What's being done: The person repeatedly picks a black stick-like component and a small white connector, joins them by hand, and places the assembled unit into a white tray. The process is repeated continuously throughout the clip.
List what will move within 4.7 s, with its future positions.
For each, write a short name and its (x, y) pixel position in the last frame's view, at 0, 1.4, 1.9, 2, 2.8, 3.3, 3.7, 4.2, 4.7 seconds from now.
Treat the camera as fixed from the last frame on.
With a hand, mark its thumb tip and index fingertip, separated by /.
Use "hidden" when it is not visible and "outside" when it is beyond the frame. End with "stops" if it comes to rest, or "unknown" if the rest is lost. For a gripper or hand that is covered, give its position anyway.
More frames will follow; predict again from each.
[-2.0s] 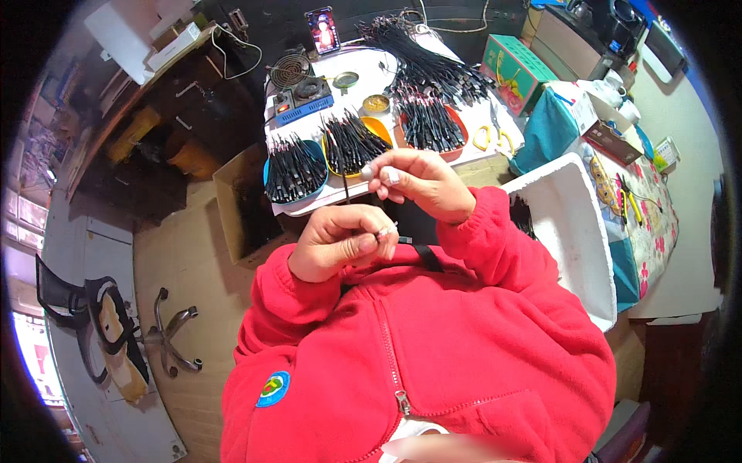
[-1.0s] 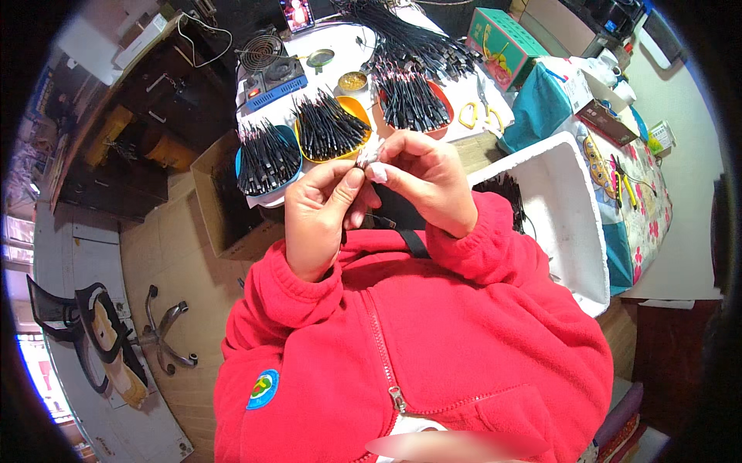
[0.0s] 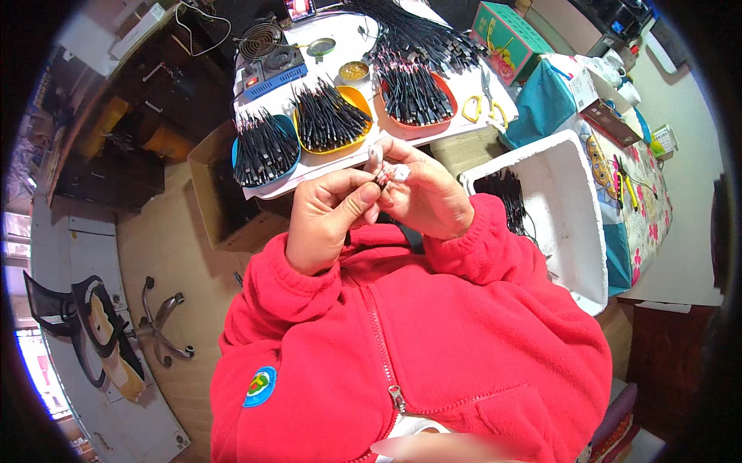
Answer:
bundle of black cables: (380, 181) (376, 186) (372, 192) (368, 188) (372, 189) (374, 203) (375, 203) (373, 195) (381, 192)
left hand: (371, 187)/(383, 188) (370, 186)/(378, 199) (365, 191)/(376, 199) (365, 192)/(376, 199) (369, 193)/(378, 200) (363, 206)/(369, 216) (367, 206)/(370, 212) (365, 205)/(367, 196) (371, 212)/(375, 194)
right hand: (395, 167)/(379, 156) (375, 171)/(365, 148) (371, 176)/(362, 141) (371, 175)/(362, 145) (378, 173)/(389, 184) (401, 203)/(386, 173) (386, 199)/(387, 185) (395, 195)/(395, 178) (389, 193)/(392, 194)

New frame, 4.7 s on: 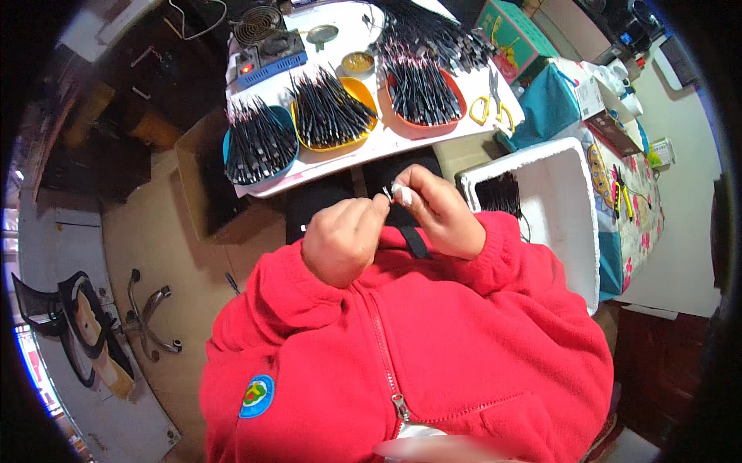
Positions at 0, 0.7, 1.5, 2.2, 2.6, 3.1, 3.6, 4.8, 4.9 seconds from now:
bundle of black cables: (388, 198) (388, 220) (365, 228) (376, 230) (370, 231) (386, 224) (378, 231) (356, 49) (358, 58)
left hand: (378, 219)/(382, 200) (375, 234)/(382, 222) (360, 232)/(370, 223) (367, 233)/(374, 227) (353, 234)/(368, 224) (369, 235)/(380, 220) (363, 236)/(378, 231) (351, 53)/(351, 51) (351, 58)/(351, 56)
right hand: (397, 198)/(399, 200) (400, 225)/(399, 216) (427, 186)/(428, 173) (403, 191)/(405, 186) (401, 227)/(398, 209) (396, 221)/(395, 223) (396, 226)/(394, 213) (376, 167)/(368, 149) (371, 176)/(362, 164)

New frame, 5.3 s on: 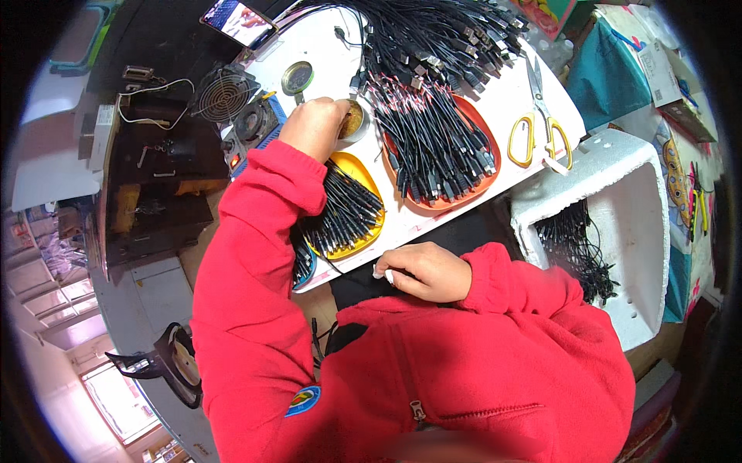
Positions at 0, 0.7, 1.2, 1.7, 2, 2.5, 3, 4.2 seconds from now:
bundle of black cables: (329, 262) (269, 134) (251, 124) (254, 122) (250, 121) (375, 333) (657, 228) hidden
left hand: (340, 120)/(337, 118) (262, 138)/(258, 134) (245, 125)/(243, 120) (245, 124)/(245, 117) (244, 123)/(242, 117) (373, 353)/(366, 317) (282, 291)/(277, 274) (283, 229)/(269, 233)
right hand: (394, 275)/(384, 271) (400, 277)/(393, 274) (397, 278)/(392, 273) (397, 278)/(392, 273) (398, 279)/(392, 275) (374, 346)/(373, 318) (641, 258)/(631, 259) (290, 27)/(275, 30)

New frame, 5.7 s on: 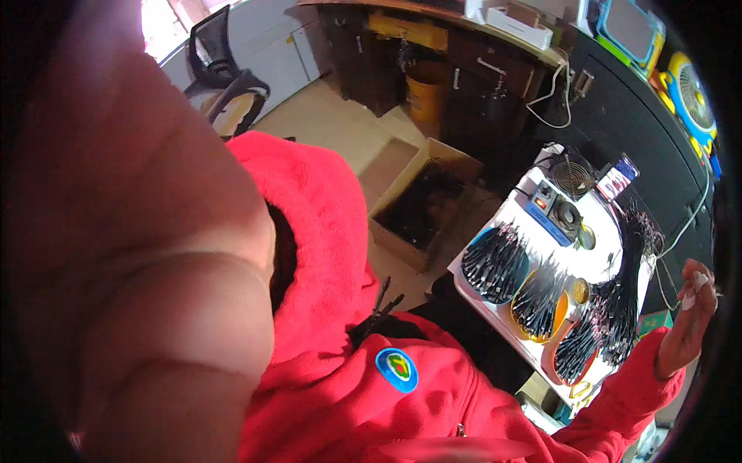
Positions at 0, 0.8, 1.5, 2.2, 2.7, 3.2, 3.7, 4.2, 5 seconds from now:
bundle of black cables: hidden hidden hidden (475, 244) (521, 299) (520, 358) (527, 376) (520, 389) (522, 359)
short black cable: hidden hidden hidden (551, 300) (532, 333) hidden hidden hidden hidden
left hand: (59, 299)/(26, 226) (89, 182)/outside (493, 235)/(487, 232) (490, 232)/(485, 234) (533, 285)/(533, 293) (531, 349)/(535, 356) (522, 375)/(526, 374) (513, 384)/(511, 394) (517, 362)/(519, 363)
right hand: (692, 300)/(694, 274) (653, 311)/(651, 298) (550, 309)/(553, 317) (556, 300)/(559, 305) (537, 325)/(545, 326) (509, 365)/(519, 369) (528, 382)/(534, 380) (526, 398)/(531, 387) (583, 359)/(584, 357)

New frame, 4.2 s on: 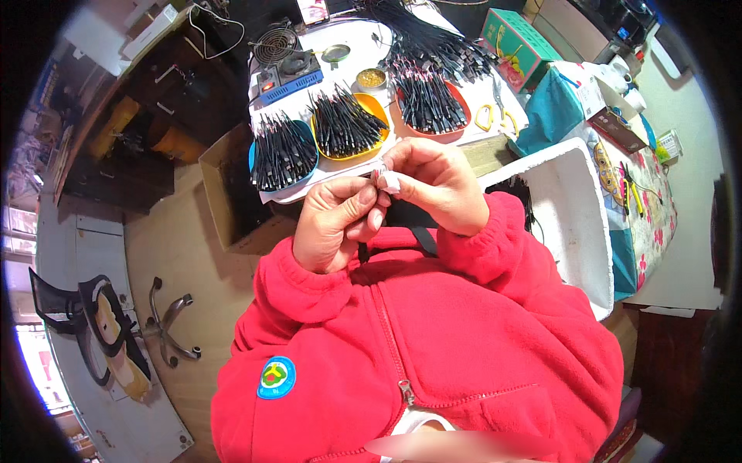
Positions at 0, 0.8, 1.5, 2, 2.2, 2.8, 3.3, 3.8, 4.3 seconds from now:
bundle of black cables: (377, 183) (376, 167) (368, 161) (385, 162) (379, 171) (391, 166) (407, 154) (406, 155) (411, 159)
short black cable: hidden hidden (450, 88) (438, 99) (440, 108) (403, 173) hidden hidden hidden
left hand: (364, 188)/(381, 196) (375, 175)/(382, 172) (368, 164)/(374, 162) (377, 116)/(390, 119) (370, 123)/(382, 124) (382, 137)/(393, 131) (404, 158)/(412, 152) (399, 161)/(405, 155) (402, 162)/(404, 153)
right hand: (390, 179)/(382, 167) (447, 101)/(448, 100) (455, 92)/(461, 97) (434, 102)/(439, 106) (439, 107)/(443, 110) (416, 168)/(412, 164) (418, 152)/(416, 143) (422, 150)/(410, 135) (430, 155)/(429, 146)

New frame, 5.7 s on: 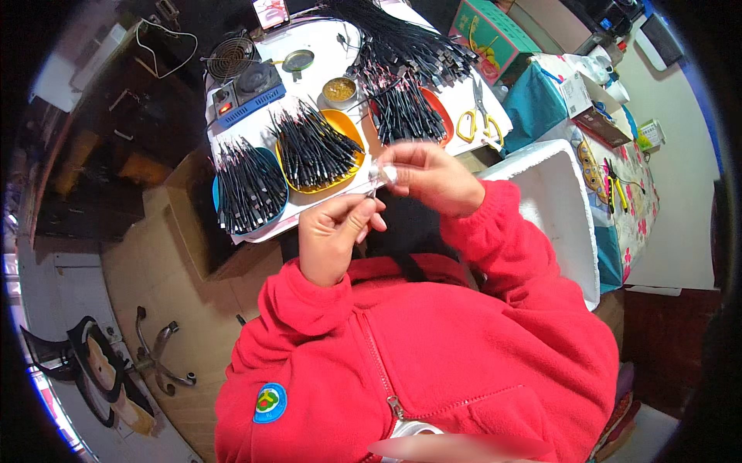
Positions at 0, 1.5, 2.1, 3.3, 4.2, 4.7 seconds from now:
bundle of black cables: (372, 194) (353, 188) (298, 182) (320, 173) (364, 261) (375, 275)
long black USB cable: hidden hidden hidden (427, 18) (352, 192) (409, 226)
left hand: (370, 203)/(380, 205) (348, 189)/(360, 192) (293, 191)/(304, 188) (313, 182)/(330, 185) (363, 272)/(376, 268) (375, 242)/(395, 235)
right hand: (388, 173)/(375, 174) (442, 126)/(449, 128) (312, 20)/(298, 20) (418, 3)/(426, 12) (381, 195)/(368, 188) (426, 217)/(417, 203)

